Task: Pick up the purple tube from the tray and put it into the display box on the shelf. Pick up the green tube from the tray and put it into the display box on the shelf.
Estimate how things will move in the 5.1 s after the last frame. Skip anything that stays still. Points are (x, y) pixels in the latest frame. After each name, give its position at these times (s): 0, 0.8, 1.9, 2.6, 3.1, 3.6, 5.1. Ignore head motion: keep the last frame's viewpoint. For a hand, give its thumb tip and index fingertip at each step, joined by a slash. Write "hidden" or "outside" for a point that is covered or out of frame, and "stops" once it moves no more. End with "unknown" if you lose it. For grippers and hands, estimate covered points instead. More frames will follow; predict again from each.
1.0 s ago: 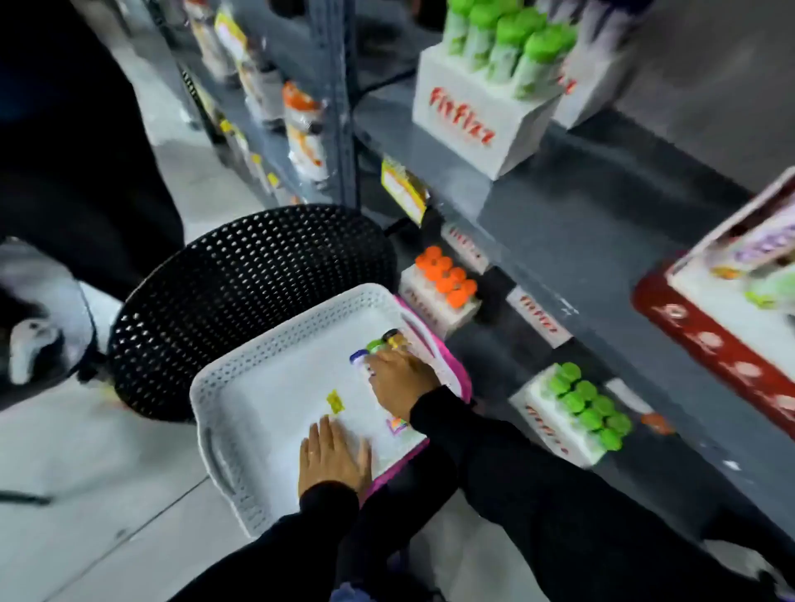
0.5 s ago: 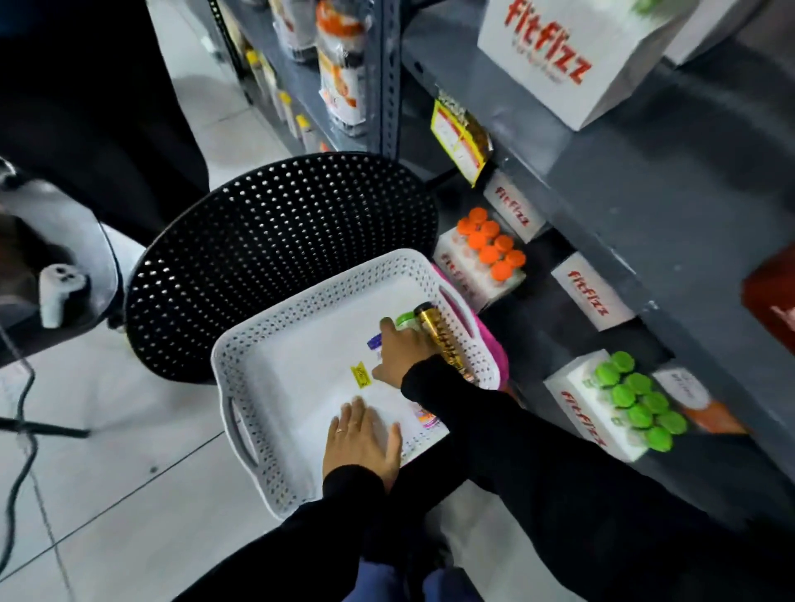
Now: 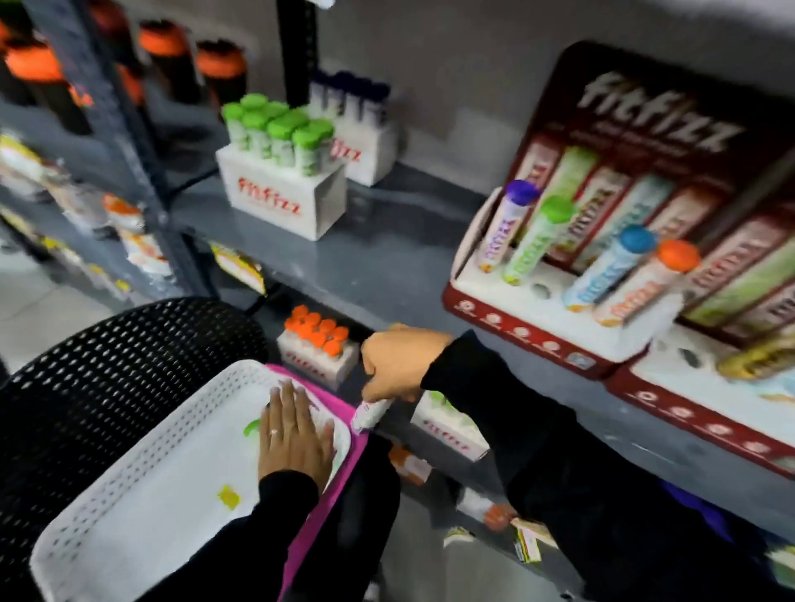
purple-capped white tube: (371, 411) (659, 394) (688, 315) hidden hidden hidden (691, 310)
green-capped tube: (256, 431) (256, 431) (256, 431) (256, 431) (278, 465) (316, 445) (726, 333)
left hand: (326, 413)/(295, 401) (487, 343)/(443, 320) (470, 346)/(430, 319) (336, 453)/(311, 455) (286, 510)/(254, 502) (290, 513)/(262, 500) (487, 369)/(447, 336)
right hand: (366, 388)/(394, 390) (679, 354)/(649, 315) (726, 294)/(717, 255) (340, 360)/(320, 354) (250, 447)/(249, 411) (273, 428)/(306, 432) outside

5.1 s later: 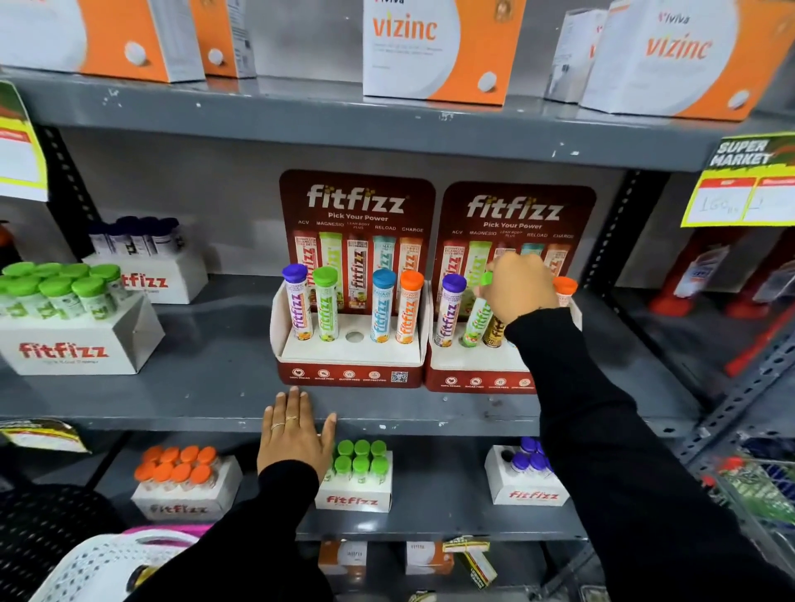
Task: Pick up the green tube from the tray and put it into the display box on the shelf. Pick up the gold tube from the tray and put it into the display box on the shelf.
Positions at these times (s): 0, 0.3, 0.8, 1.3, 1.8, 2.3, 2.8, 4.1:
black-capped gold tube: (497, 326) (497, 326) (497, 326) (497, 326) (153, 591) (182, 545) (298, 400) (353, 307)
left hand: (332, 414)/(299, 402) (333, 415)/(301, 401) (332, 410)/(299, 387) outside outside outside (252, 415)/(219, 413) (289, 394)/(257, 376)
right hand: (490, 282)/(496, 272) (482, 292)/(488, 283) (484, 282)/(480, 271) (227, 473)/(203, 478) (146, 596)/(143, 566) (162, 541)/(183, 532) (303, 385)/(289, 385) (360, 277)/(354, 236)

